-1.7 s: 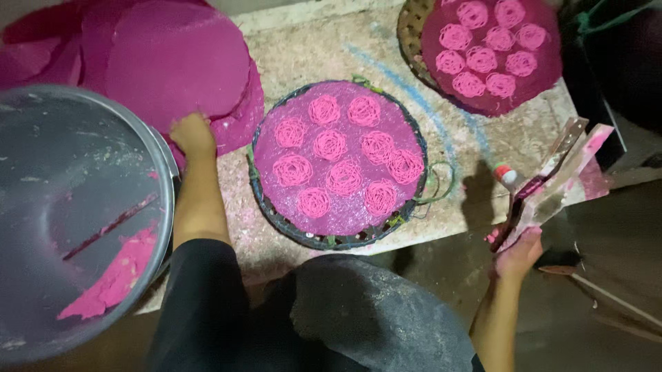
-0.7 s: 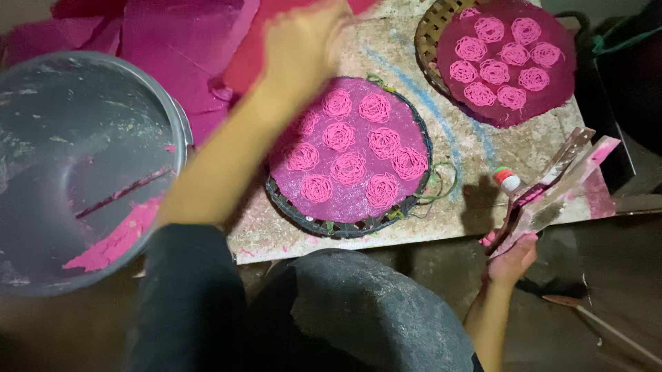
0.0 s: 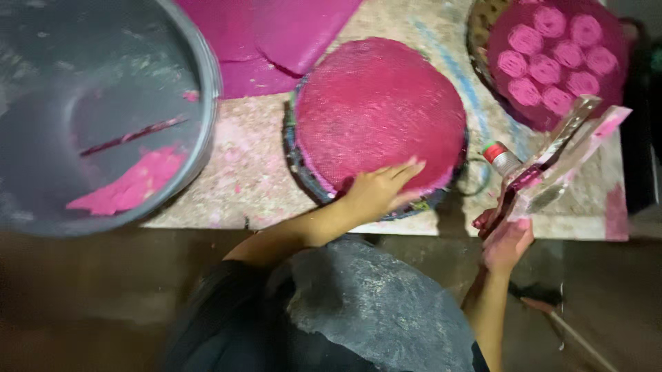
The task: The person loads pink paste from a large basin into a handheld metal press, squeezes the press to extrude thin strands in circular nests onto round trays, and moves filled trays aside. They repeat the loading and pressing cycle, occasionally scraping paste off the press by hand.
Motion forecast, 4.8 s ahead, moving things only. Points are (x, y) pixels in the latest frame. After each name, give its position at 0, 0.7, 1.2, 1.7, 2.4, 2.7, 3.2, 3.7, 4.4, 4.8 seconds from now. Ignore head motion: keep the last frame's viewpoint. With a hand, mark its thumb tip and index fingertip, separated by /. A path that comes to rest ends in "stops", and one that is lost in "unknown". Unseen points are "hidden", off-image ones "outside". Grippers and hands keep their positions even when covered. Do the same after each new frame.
round pink mesh sheet: (381, 114) (399, 108) stops
metal press barrel half with nozzle: (528, 174) (70, 220) (78, 165) (52, 151) (15, 186) (8, 192) (58, 156) (36, 151) (21, 170) (23, 183)
metal press plunger half: (548, 188) (146, 232) (112, 126) outside (26, 100) outside (20, 56) outside outside outside
left hand: (410, 191)/(414, 160) (59, 268)/(85, 212) (85, 188)/(110, 174) (80, 154)/(67, 134) (40, 198)/(56, 176) (27, 200)/(23, 146) (95, 161)/(84, 140) (76, 151)/outside (55, 160)/(32, 151) (63, 171)/(34, 162)
right hand: (523, 224)/(503, 204) (165, 222)/(177, 200) (152, 108)/(119, 98) (29, 110)/outside (121, 104)/(100, 94) outside (70, 71)/(60, 62) (65, 85)/outside (231, 104)/(229, 99) (234, 123)/(231, 126)

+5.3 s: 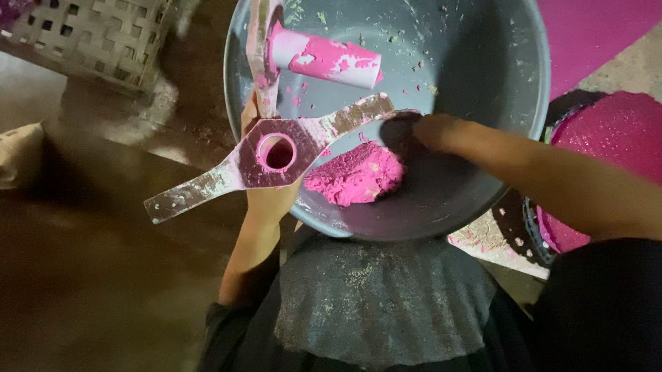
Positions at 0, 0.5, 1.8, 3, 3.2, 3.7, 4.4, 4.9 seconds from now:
metal press barrel half with nozzle: (276, 153) (285, 148) (290, 146) (284, 137) (280, 136) (282, 130) (282, 118) (314, 127)
metal press plunger half: (290, 50) (305, 49) (316, 52) (309, 48) (300, 41) (307, 39) (305, 29) (378, 62)
thin wooden spatula: (398, 115) (398, 115) (398, 115) (398, 115) (398, 115) (379, 116) (364, 189) (414, 136)
lump of pink dough: (356, 175) (347, 181) (354, 174) (342, 152) (329, 172) stops
left hand: (309, 152)/(293, 137) (323, 139)/(306, 122) (327, 139)/(308, 118) (317, 131)/(291, 97) (311, 129)/(278, 92) (315, 123)/(286, 84) (307, 116)/(284, 84) (342, 137)/(323, 79)
right hand: (419, 147)/(417, 145) (377, 167)/(353, 164) (395, 138)/(389, 135) (305, 170)/(295, 146) (310, 131)/(299, 110) (397, 120)/(385, 113) (390, 179)/(368, 167) (428, 115)/(413, 98)

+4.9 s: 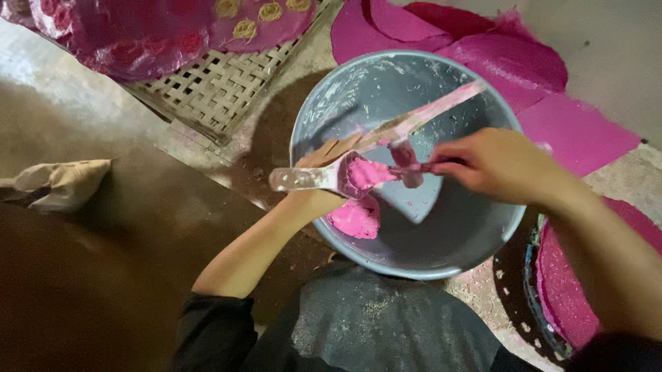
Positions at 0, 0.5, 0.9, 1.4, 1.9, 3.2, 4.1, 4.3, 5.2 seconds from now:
metal press barrel half with nozzle: (346, 176) (344, 169) (326, 147) (339, 138) (352, 164) (343, 155) (322, 155) (366, 191) (394, 206)
metal press plunger half: (401, 136) (394, 135) (358, 93) (357, 72) (406, 122) (400, 116) (374, 103) (433, 159) (451, 209)
thin wooden spatula: (424, 167) (405, 168) (415, 154) (396, 165) (432, 160) (443, 168) (332, 204) stops
left hand: (367, 188)/(360, 142) (355, 178)/(355, 140) (344, 154)/(336, 115) (347, 142)/(335, 107) (363, 174)/(360, 133) (355, 169)/(358, 128) (344, 179)/(348, 168) (381, 216)/(395, 193) (404, 215)/(417, 185)
right hand: (436, 177)/(425, 166) (439, 175)/(432, 172) (420, 177)/(408, 154) (398, 179)/(393, 160) (401, 179)/(395, 173) (393, 175)/(391, 163) (399, 177)/(386, 152) (479, 154)/(468, 102) (502, 273)/(436, 243)

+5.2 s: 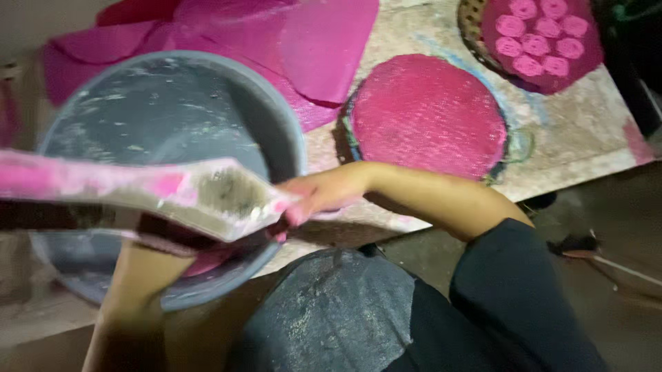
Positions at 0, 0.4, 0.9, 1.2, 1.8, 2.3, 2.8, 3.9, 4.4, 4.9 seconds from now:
metal press barrel half with nozzle: (181, 232) (390, 184) (438, 155) (406, 150) (420, 147) (406, 139) (414, 150) (396, 121) (389, 105) (403, 86)
metal press plunger half: (222, 196) (445, 145) (474, 114) (433, 126) (445, 118) (435, 117) (444, 116) (411, 94) (409, 84) (431, 71)
left hand: (213, 225)/(211, 187) (295, 127)/(344, 57) (375, 98)/(384, 69) (336, 95)/(352, 92) (338, 90)/(359, 86) (353, 117)/(377, 130) (355, 120)/(358, 105) (305, 67)/(330, 74) (335, 95)/(353, 97) (358, 162)/(358, 142)
right hand: (292, 215)/(256, 223) (499, 159)/(448, 198) (513, 125)/(481, 153) (464, 137)/(463, 169) (477, 128)/(481, 168) (470, 127)/(453, 146) (486, 124)/(462, 164) (439, 99)/(455, 131) (437, 91)/(436, 115) (464, 82)/(438, 101)

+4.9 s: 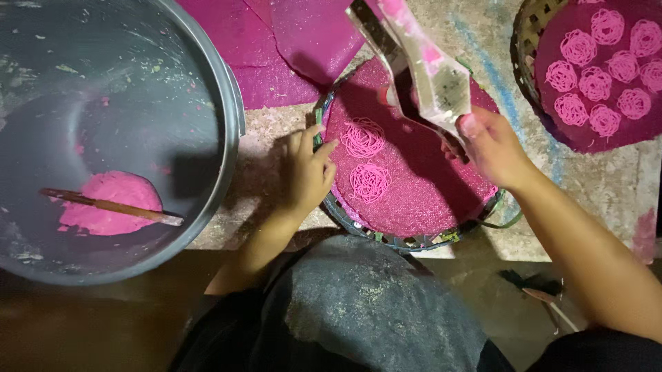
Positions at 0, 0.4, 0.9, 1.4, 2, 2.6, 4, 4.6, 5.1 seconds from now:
metal press barrel half with nozzle: (403, 93) (416, 99) (389, 125) (387, 94) (404, 72) (421, 50) (442, 47) (466, 36) (309, 151)
metal press plunger half: (443, 86) (459, 96) (432, 103) (416, 73) (428, 49) (451, 40) (473, 33) (491, 24) (346, 128)
left hand: (328, 159)/(334, 137) (341, 124)/(352, 100) (313, 13)/(371, 19) outside/(343, 20) outside (358, 52)/(361, 41) outside (417, 33)/(423, 3) (346, 139)/(358, 89)
right hand: (471, 119)/(440, 123) (485, 133)/(450, 122) (465, 123)/(438, 156) (440, 88)/(444, 128) (451, 67)/(454, 82) (469, 65)/(463, 94) (495, 55)/(494, 77) (507, 52)/(495, 73) (391, 182)/(409, 116)

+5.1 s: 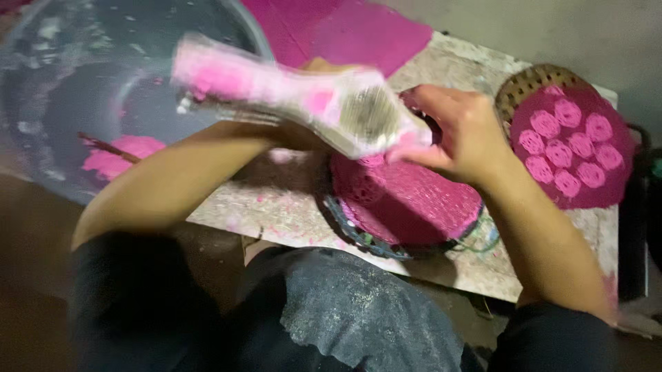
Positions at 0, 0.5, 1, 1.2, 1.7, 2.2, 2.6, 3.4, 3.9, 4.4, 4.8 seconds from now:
metal press barrel half with nozzle: (326, 134) (121, 142) (124, 130) (100, 117) (60, 123) (81, 136) (34, 102) (94, 114) (52, 110) (44, 108) (64, 109)
metal press plunger half: (362, 112) (209, 181) (129, 77) (131, 57) (98, 60) (144, 101) (44, 19) (128, 56) (54, 40) (46, 40) (83, 45)
thin wooden spatula: (112, 149) (112, 149) (112, 149) (112, 149) (154, 121) outside (29, 59) (31, 41) (168, 133) (141, 147) (77, 98)
left hand: (357, 136)/(373, 100) (132, 176)/(152, 134) (140, 153)/(159, 152) (133, 136)/(140, 134) (91, 148)/(102, 135) (97, 165)/(110, 140) (68, 118)/(84, 107) (121, 137)/(123, 126) (82, 106)/(59, 92) (72, 102)/(35, 74) (94, 110)/(60, 74)
right hand: (391, 158)/(411, 114) (235, 177)/(247, 170) (184, 67)/(157, 41) (194, 152)/(188, 135) (232, 145)/(224, 132) (183, 80)/(150, 54) (160, 101)/(149, 83) (181, 89)/(173, 69) (224, 142)/(226, 143) (210, 172)/(209, 170) (195, 124)/(189, 130)

